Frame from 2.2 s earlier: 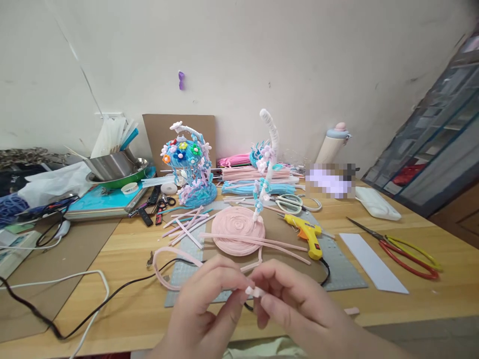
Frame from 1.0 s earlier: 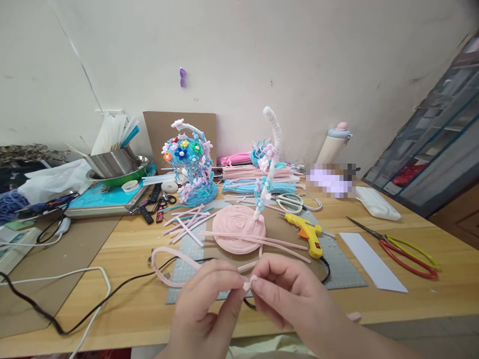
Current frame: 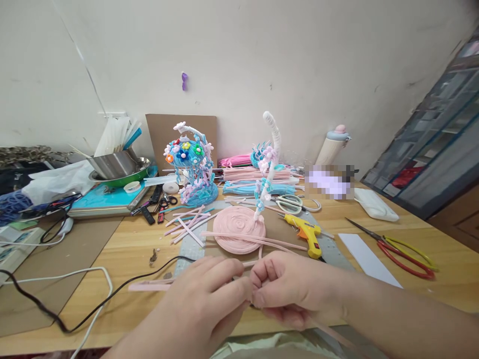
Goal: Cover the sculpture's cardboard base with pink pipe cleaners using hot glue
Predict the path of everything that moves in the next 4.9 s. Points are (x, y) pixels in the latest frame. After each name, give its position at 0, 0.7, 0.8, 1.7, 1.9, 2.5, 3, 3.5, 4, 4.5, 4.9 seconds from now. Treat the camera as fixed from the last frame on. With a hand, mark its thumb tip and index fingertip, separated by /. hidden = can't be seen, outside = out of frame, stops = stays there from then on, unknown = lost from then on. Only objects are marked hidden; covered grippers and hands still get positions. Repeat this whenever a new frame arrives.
long pink pipe cleaner strand: (132, 287) (137, 277) (138, 278) (144, 263) (139, 270) (145, 263) (157, 248) (162, 242) (158, 245) stops
pink pipe cleaner: (322, 328) (308, 330) (307, 333) (311, 336) (289, 322) (285, 320) (300, 331) (288, 326) (286, 325) (284, 324) (282, 323)
left hand: (241, 292)/(255, 299) (237, 278)/(238, 297) (239, 278)/(239, 297) (241, 297)/(250, 298) (242, 305)/(250, 304) (246, 306)/(245, 314) (241, 300)/(246, 322) (234, 298)/(241, 318) (234, 302)/(242, 322) (239, 307)/(253, 315) (238, 302)/(247, 324)
right hand: (249, 304)/(260, 304) (246, 303)/(251, 296) (248, 303)/(252, 294) (256, 306)/(259, 302) (254, 311)/(256, 322) (259, 303)/(264, 324) (262, 310)/(269, 316) (255, 303)/(264, 323) (254, 321)/(267, 313) (267, 316)/(274, 320) (267, 314)/(267, 320)

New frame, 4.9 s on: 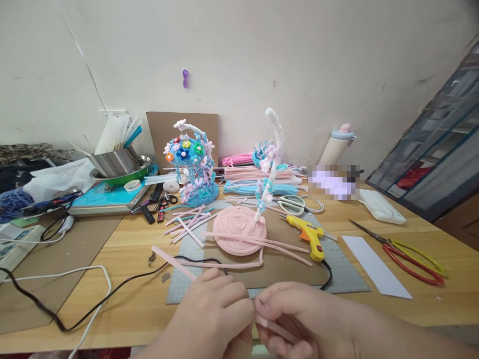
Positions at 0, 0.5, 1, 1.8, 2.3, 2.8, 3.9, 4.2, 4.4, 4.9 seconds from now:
long pink pipe cleaner strand: (154, 249) (152, 252) (150, 255) (150, 257) (149, 261) (145, 260) (152, 254) (148, 256) (151, 251) (162, 239)
pink pipe cleaner: (283, 332) hidden hidden hidden (263, 312) hidden (329, 288) hidden hidden hidden
left hand: (238, 308)/(246, 332) (237, 316)/(243, 327) (236, 303)/(244, 330) (237, 319)/(242, 328) (240, 317)/(257, 319) (239, 293)/(249, 307) (233, 299)/(245, 314) (234, 293)/(242, 316) (238, 296)/(239, 323) (235, 292)/(240, 315)
right hand: (268, 322)/(267, 328) (262, 319)/(275, 325) (255, 316)/(261, 307) (263, 332)/(272, 322) (266, 321)/(274, 320) (262, 310)/(273, 310) (262, 319)/(270, 318) (253, 320)/(264, 320) (259, 330)/(278, 330) (259, 318)/(260, 318)

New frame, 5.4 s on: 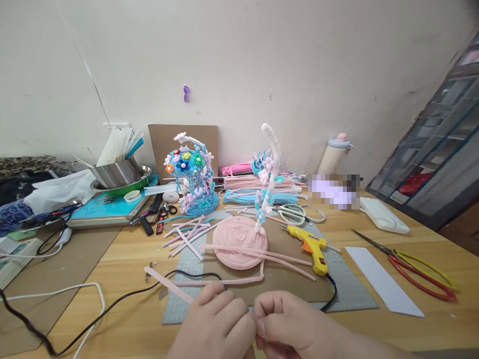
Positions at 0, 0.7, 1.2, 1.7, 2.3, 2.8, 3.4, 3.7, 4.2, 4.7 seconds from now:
long pink pipe cleaner strand: (147, 269) (150, 262) (148, 263) (141, 278) (122, 256) (133, 313) (119, 317) (108, 327) (100, 338) (94, 345)
pink pipe cleaner: hidden (330, 301) hidden hidden (230, 266) (198, 260) (177, 238) (162, 240) (148, 256) (142, 254)
pink pipe cleaner: (259, 252) (259, 252) (259, 252) (259, 252) (259, 252) (259, 252) (259, 250) (259, 252) (267, 257) (275, 255)
left hand: (242, 310)/(241, 338) (229, 321)/(241, 328) (235, 309)/(248, 327) (245, 308)/(246, 339) (187, 249)/(193, 247) (266, 326)/(278, 322) (244, 310)/(250, 303) (199, 283)/(213, 275) (204, 274)/(207, 275) (211, 270)/(212, 272)
right hand: (257, 334)/(259, 330) (255, 322)/(270, 341) (263, 332)/(262, 323) (259, 339)/(281, 345) (271, 293)/(270, 293) (226, 286)/(223, 283) (228, 244)/(223, 238) (237, 249)/(235, 247) (248, 241)/(231, 231) (252, 236)/(237, 234)

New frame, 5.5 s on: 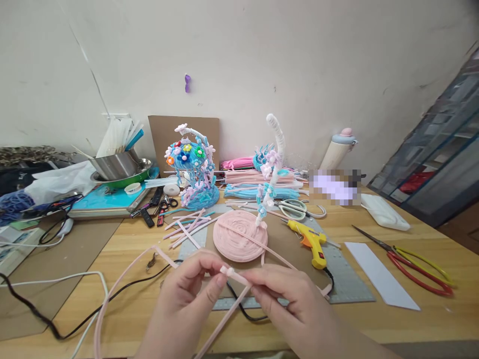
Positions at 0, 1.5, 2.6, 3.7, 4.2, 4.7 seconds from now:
long pink pipe cleaner strand: (97, 341) (99, 327) (96, 327) (257, 280) stops
pink pipe cleaner: (151, 248) (142, 258) (132, 283) (137, 279) (133, 290) (134, 287)
pink pipe cleaner: (281, 298) (266, 308) (245, 308) (265, 335) stops
left hand: (231, 269)/(231, 274) (232, 295)/(246, 293) (235, 308)/(247, 302) (232, 310)/(239, 316) (226, 305)/(230, 335) (227, 300)/(237, 323)
right hand: (249, 289)/(229, 282) (239, 275)/(247, 297) (247, 313)/(251, 312) (245, 318)/(256, 325) (246, 339)/(258, 325) (255, 317)/(255, 330)

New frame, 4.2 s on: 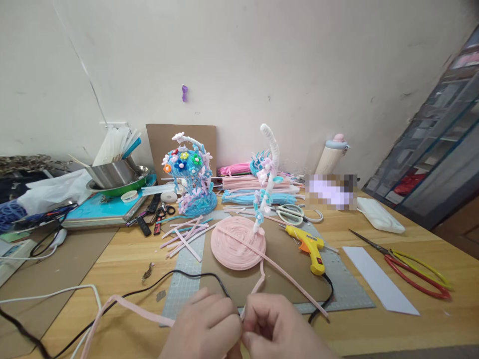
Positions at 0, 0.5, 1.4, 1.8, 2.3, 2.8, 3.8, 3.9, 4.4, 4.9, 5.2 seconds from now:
long pink pipe cleaner strand: (255, 288) (254, 291) (256, 292) (257, 291) (257, 290) (261, 288) (241, 343) stops
pink pipe cleaner: (127, 304) (129, 301) (126, 317) (126, 314) (133, 318) (139, 290) (112, 279) (91, 265) (125, 258) (114, 277) (109, 276)
pink pipe cleaner: (265, 348) (265, 348) (267, 355) (268, 358) (358, 343) (286, 347) (234, 272) (221, 254) (215, 244) (195, 245) (200, 242)
pink pipe cleaner: (266, 258) (266, 258) (266, 258) (266, 258) (266, 258) (266, 258) (266, 258) (266, 258) (266, 258) (264, 258) (259, 274)
left hand: (224, 317)/(228, 350) (224, 312)/(235, 336) (237, 329)/(242, 354) (240, 328)/(246, 351) (237, 335)/(246, 353) (246, 316)/(250, 328) (193, 255)/(198, 258) (172, 231)/(176, 228) (260, 321)/(271, 324) (216, 308)/(224, 308) (211, 281)/(210, 282)
right hand: (245, 353)/(256, 338) (253, 329)/(254, 343) outside/(266, 345) (269, 353)/(263, 347) (262, 346)/outside (265, 326)/(266, 334) (266, 291)/(266, 308) (262, 286)/(266, 297) (232, 289)/(224, 289) (254, 250)/(245, 253) (262, 273)/(258, 280)

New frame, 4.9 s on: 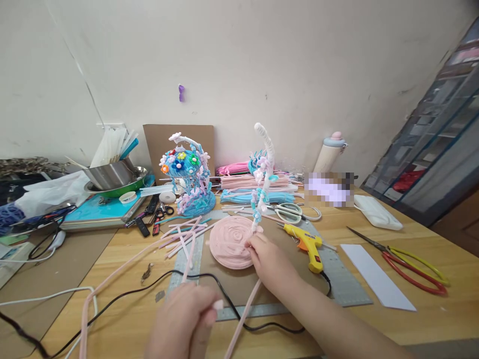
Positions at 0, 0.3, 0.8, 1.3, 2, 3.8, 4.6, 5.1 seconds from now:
pink pipe cleaner: (192, 245) (196, 242) (202, 250) (203, 251) (205, 250) hidden (191, 251) (191, 253)
pink pipe cleaner: (262, 257) (256, 273) (247, 304) (243, 305) (247, 305) (246, 300) (244, 320) hidden
left hand: (212, 308)/(221, 307) (207, 281)/(207, 282) (241, 303)/(237, 308) (243, 304)/(234, 305) (239, 308)/(238, 305) unknown
right hand: (252, 249)/(243, 252) (259, 271)/(255, 279) (248, 310)/(243, 312) (245, 310)/(239, 323) (243, 304)/(251, 330) (246, 302)/(249, 315) (239, 317)/(253, 319) (252, 332)/(251, 327)

